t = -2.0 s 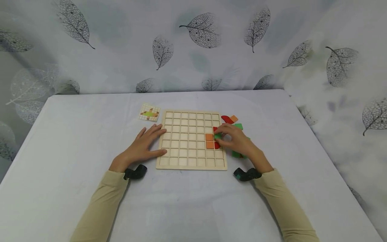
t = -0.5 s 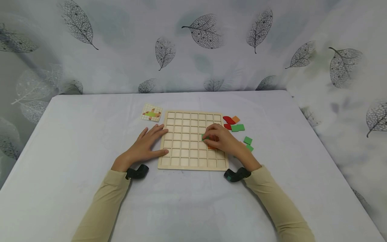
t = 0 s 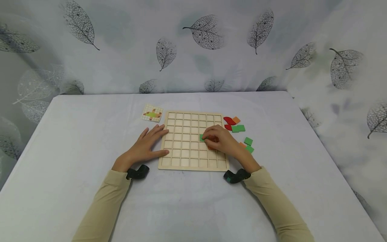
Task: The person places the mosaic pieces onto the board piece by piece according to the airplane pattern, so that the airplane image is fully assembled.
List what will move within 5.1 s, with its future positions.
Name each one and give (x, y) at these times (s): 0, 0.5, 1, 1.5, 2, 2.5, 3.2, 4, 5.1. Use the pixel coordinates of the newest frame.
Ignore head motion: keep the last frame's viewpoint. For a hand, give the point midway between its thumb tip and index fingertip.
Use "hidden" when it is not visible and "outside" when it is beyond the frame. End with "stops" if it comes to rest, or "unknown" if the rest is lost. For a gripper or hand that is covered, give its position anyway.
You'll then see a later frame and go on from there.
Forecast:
green square tile: (235, 129) (235, 129) (235, 129) (235, 129) (237, 129) (236, 129) (234, 131) (227, 133) (214, 141)
right hand: (206, 141) (209, 139) (220, 132) (227, 130) (233, 130) (236, 131) (233, 132) (226, 135) (213, 144)

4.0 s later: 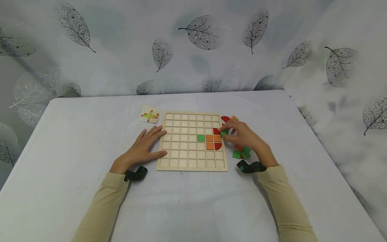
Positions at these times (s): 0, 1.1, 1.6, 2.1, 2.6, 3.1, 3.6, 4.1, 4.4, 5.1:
green square tile: (224, 133) (212, 141) (206, 144) (202, 146) stops
right hand: (224, 134) (211, 144) (205, 146) (203, 149) (203, 149) (207, 144) (216, 140) (224, 141) (229, 144) (237, 154)

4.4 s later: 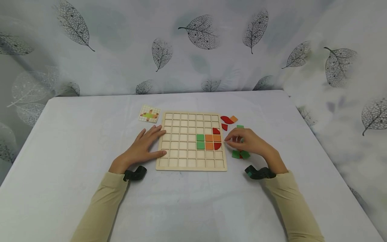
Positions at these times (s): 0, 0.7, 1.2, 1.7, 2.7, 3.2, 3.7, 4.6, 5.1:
green square tile: (236, 154) (235, 153) (234, 155) (232, 153) (222, 145) (212, 144) (204, 148) (196, 146) (193, 146)
right hand: (229, 144) (236, 154) (235, 157) (233, 155) (224, 148) (216, 149) (207, 151) (198, 149) (196, 149)

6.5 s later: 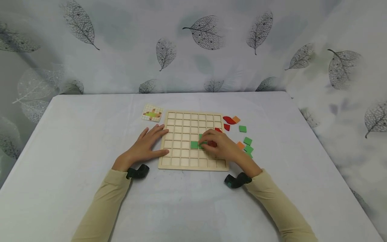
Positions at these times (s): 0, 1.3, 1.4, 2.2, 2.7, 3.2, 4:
green square tile: (249, 155) (249, 155) (249, 155) (248, 154) (247, 153) (243, 149) (226, 146)
right hand: (202, 146) (233, 146) (235, 147) (244, 157) (245, 156) (241, 152) (225, 150)

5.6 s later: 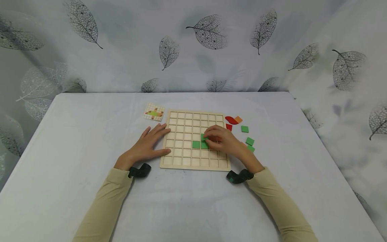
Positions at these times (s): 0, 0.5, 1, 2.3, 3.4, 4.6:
green square tile: (205, 139) (200, 137) (197, 137) stops
right hand: (206, 141) (202, 140) (200, 141) (204, 140) (227, 142) (240, 147)

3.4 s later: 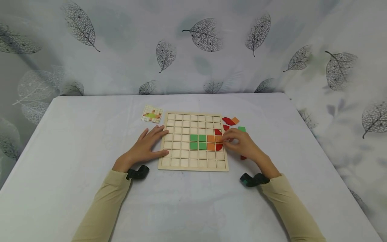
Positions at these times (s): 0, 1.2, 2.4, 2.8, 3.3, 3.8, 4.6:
orange square tile: hidden (237, 146) (229, 143) (223, 143) (213, 142) (206, 139) (197, 134)
right hand: (224, 143) (237, 148) (230, 145) (223, 145) (214, 143) (206, 141) (198, 135)

